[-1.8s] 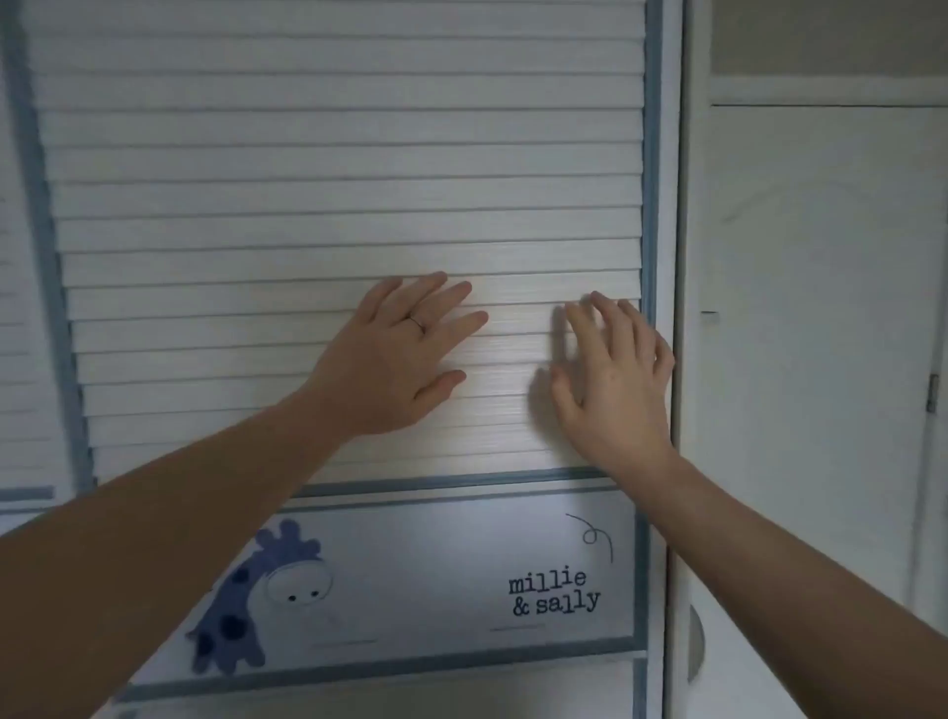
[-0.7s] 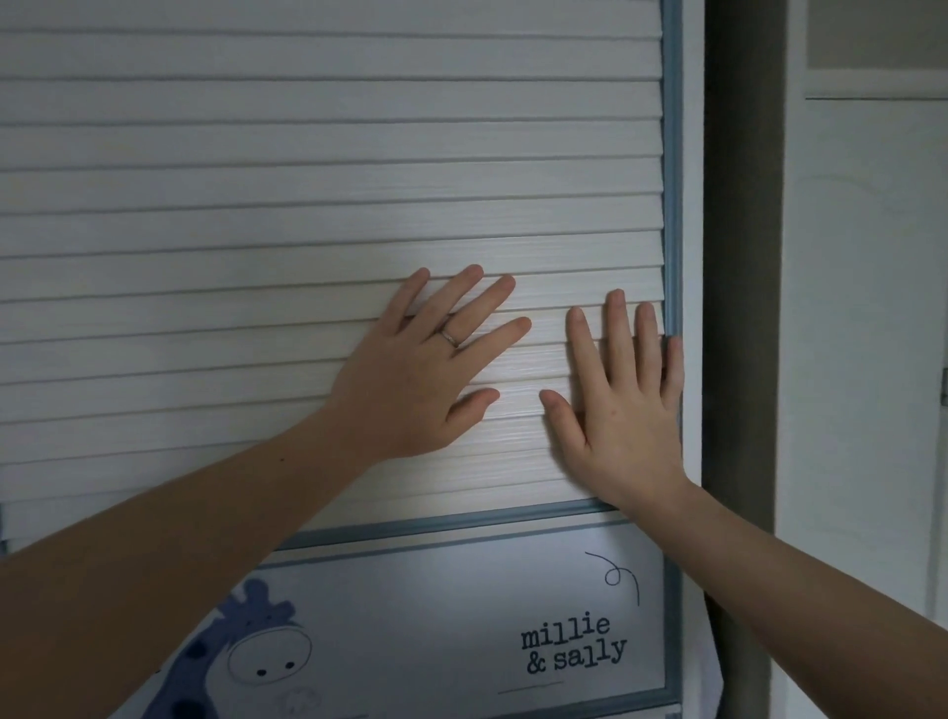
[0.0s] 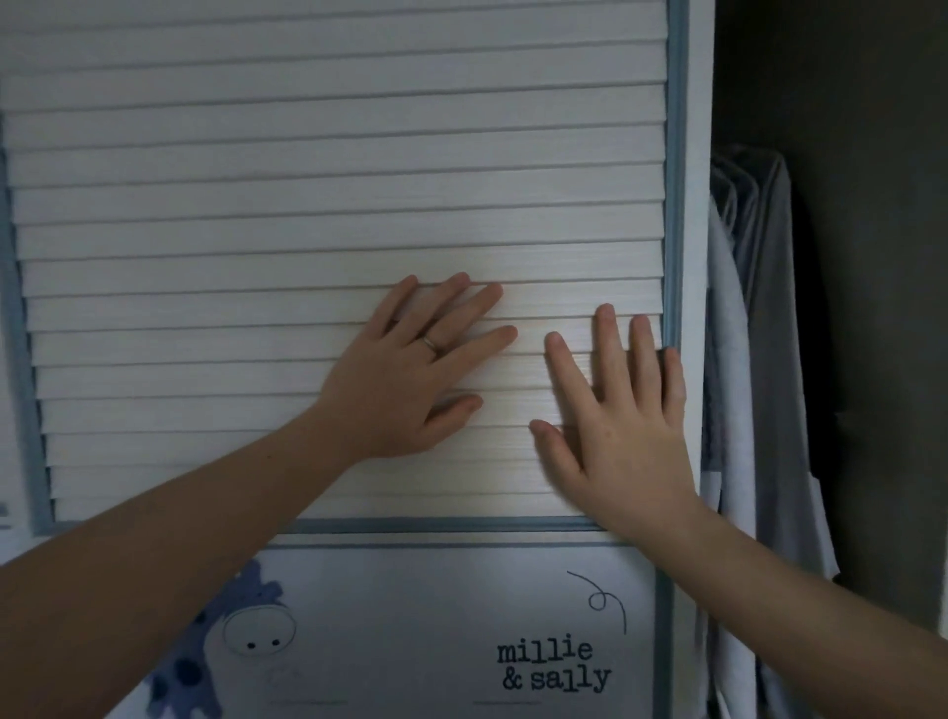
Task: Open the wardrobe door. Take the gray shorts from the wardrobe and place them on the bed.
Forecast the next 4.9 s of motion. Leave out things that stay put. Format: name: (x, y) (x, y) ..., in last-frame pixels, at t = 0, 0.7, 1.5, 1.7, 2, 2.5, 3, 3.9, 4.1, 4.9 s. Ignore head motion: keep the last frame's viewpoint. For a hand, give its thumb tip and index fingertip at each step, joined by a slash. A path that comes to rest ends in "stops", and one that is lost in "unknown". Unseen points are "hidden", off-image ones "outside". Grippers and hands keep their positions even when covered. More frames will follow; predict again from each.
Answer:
white louvered sliding wardrobe door: (348, 371) (200, 371) (51, 390) (22, 393) outside outside outside (295, 92) stops
gray denim shorts on a hanger: hidden (541, 394) (541, 394) (541, 394) (541, 394) (541, 394) (541, 394) (541, 394) (547, 346) (547, 341)
left hand: (476, 381)/(500, 316) (333, 383)/(348, 319) (187, 399)/(178, 335) (156, 402)/(140, 336) (117, 403)/(83, 344) (77, 408)/(37, 351) (174, 321)/(151, 255) (534, 216)/(519, 198) (559, 218)/(550, 203) (544, 218)/(554, 244)
right hand: (542, 414)/(564, 337) (417, 445)/(412, 362) (285, 467)/(258, 394) (248, 468)/(224, 399) (193, 469)/(178, 404) (148, 470)/(141, 408) (270, 400)/(216, 335) (569, 164)/(560, 144) (570, 173)/(581, 168) (545, 138)/(551, 172)

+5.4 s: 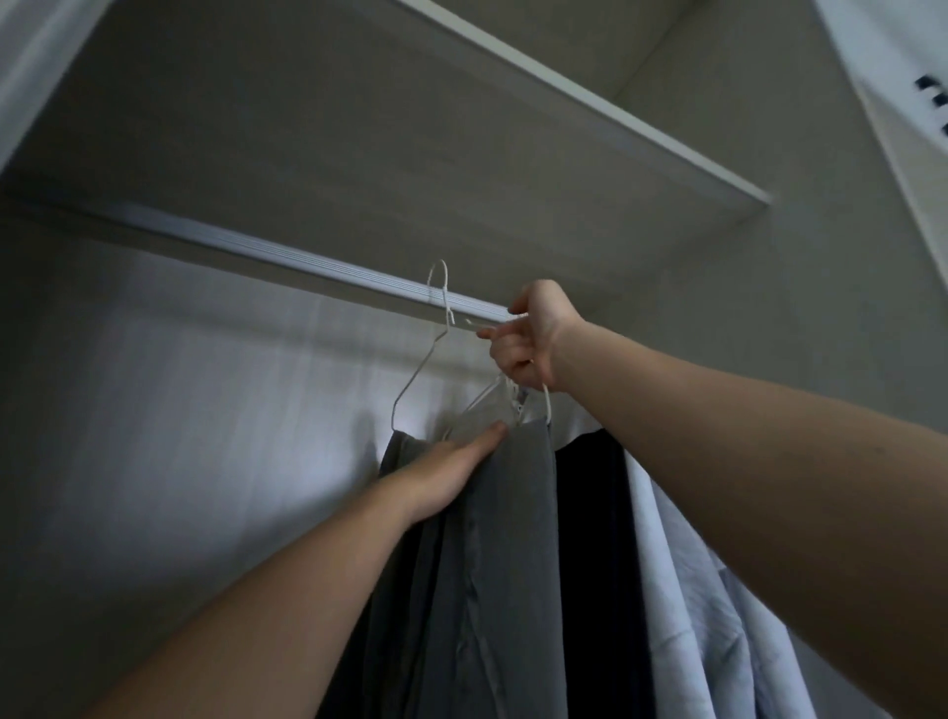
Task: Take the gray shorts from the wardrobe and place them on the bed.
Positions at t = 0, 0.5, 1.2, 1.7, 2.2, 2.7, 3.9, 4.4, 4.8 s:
gray denim shorts on a hanger: (474, 586) (626, 590) hidden hidden hidden hidden hidden hidden hidden
left hand: (513, 418)/(503, 437) (569, 323)/(531, 282) unknown
right hand: (507, 317)/(483, 327) (705, 273)/(706, 288) unknown

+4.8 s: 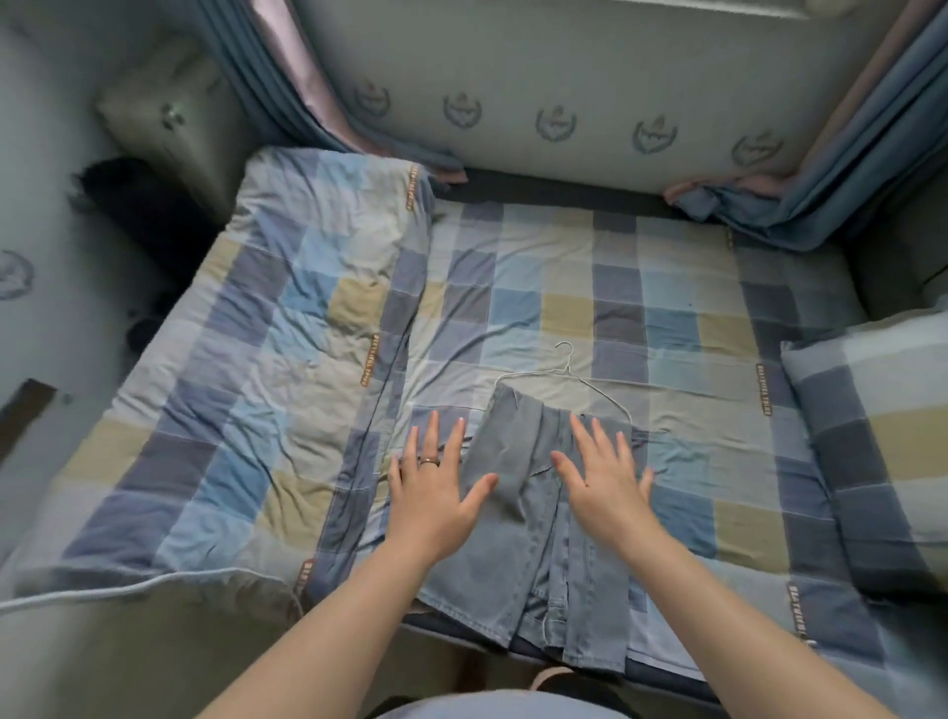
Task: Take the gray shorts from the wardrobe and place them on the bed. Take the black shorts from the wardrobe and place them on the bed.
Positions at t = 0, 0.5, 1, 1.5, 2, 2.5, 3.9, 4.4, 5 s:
left hand: (489, 470)/(456, 415) (408, 600)/(339, 571) outside unknown
right hand: (556, 450)/(574, 412) (436, 553)/(425, 491) outside unknown

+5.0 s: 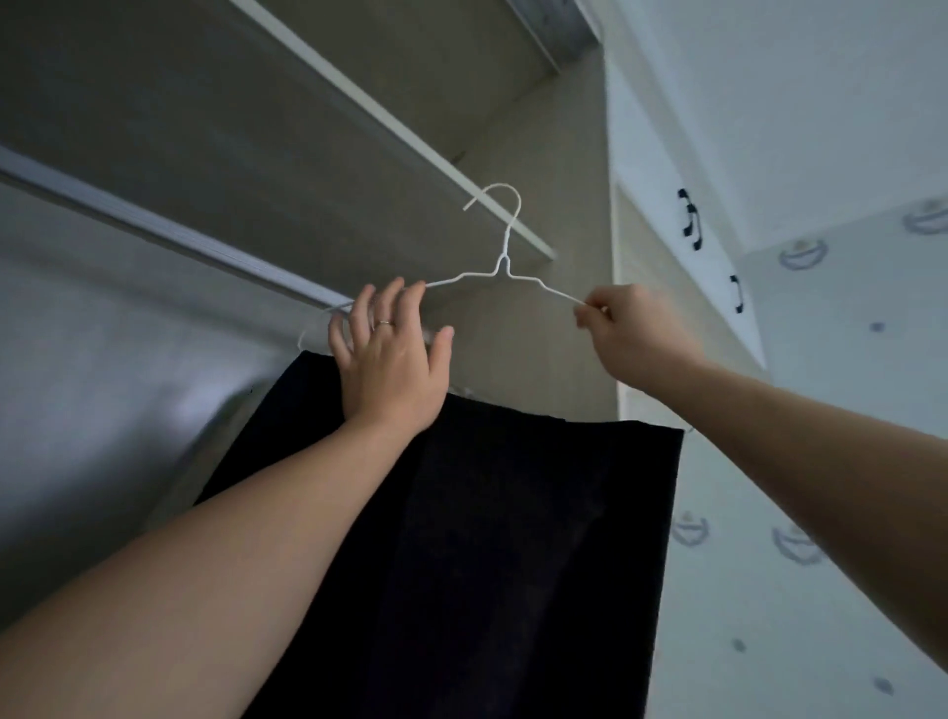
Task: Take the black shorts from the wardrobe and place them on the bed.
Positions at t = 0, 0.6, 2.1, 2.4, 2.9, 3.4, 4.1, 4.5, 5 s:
black shorts on a hanger: (474, 563) outside hidden hidden hidden hidden hidden hidden hidden
left hand: (444, 328)/(417, 287) outside unknown
right hand: (579, 303)/(582, 324) outside unknown

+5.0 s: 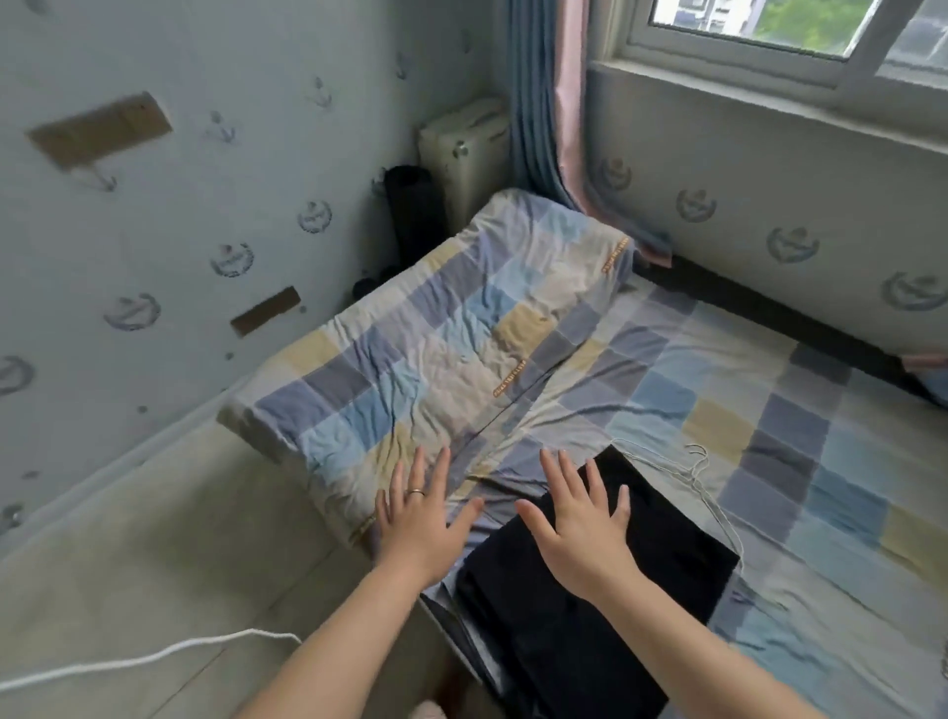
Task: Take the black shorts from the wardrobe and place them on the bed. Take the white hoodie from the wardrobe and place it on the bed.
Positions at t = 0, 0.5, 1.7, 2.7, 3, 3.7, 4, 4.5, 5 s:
left hand: (478, 496)/(442, 441) (252, 683)/(182, 649) unknown
right hand: (523, 494)/(546, 442) (266, 699)/(277, 595) unknown

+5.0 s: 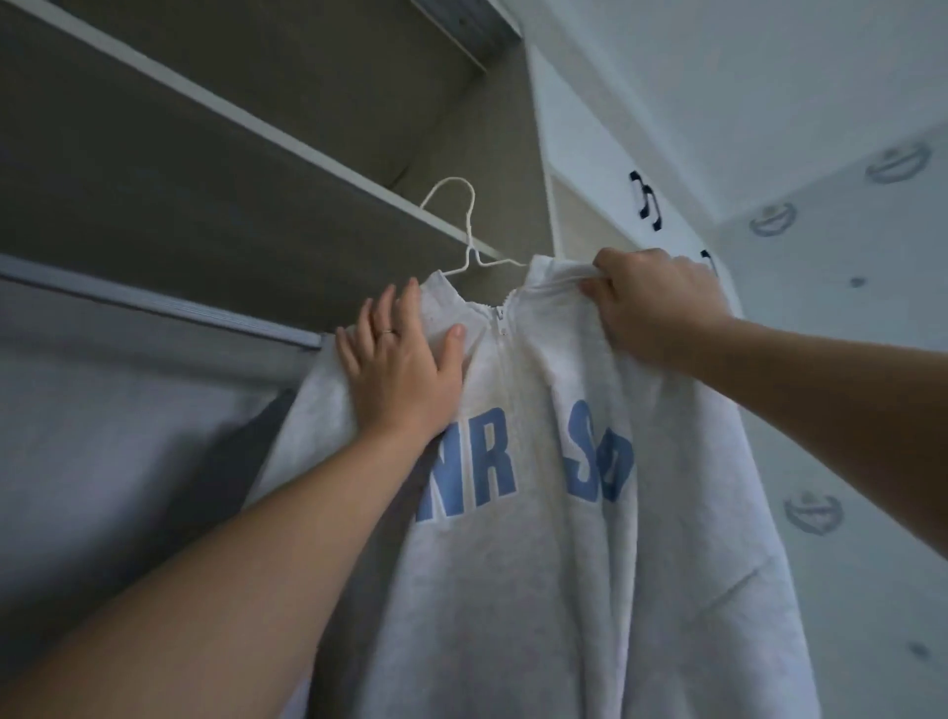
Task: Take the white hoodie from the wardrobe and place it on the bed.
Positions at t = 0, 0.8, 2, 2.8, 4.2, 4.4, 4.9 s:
left hand: (454, 328)/(412, 289) outside unknown
right hand: (589, 272)/(603, 279) outside unknown

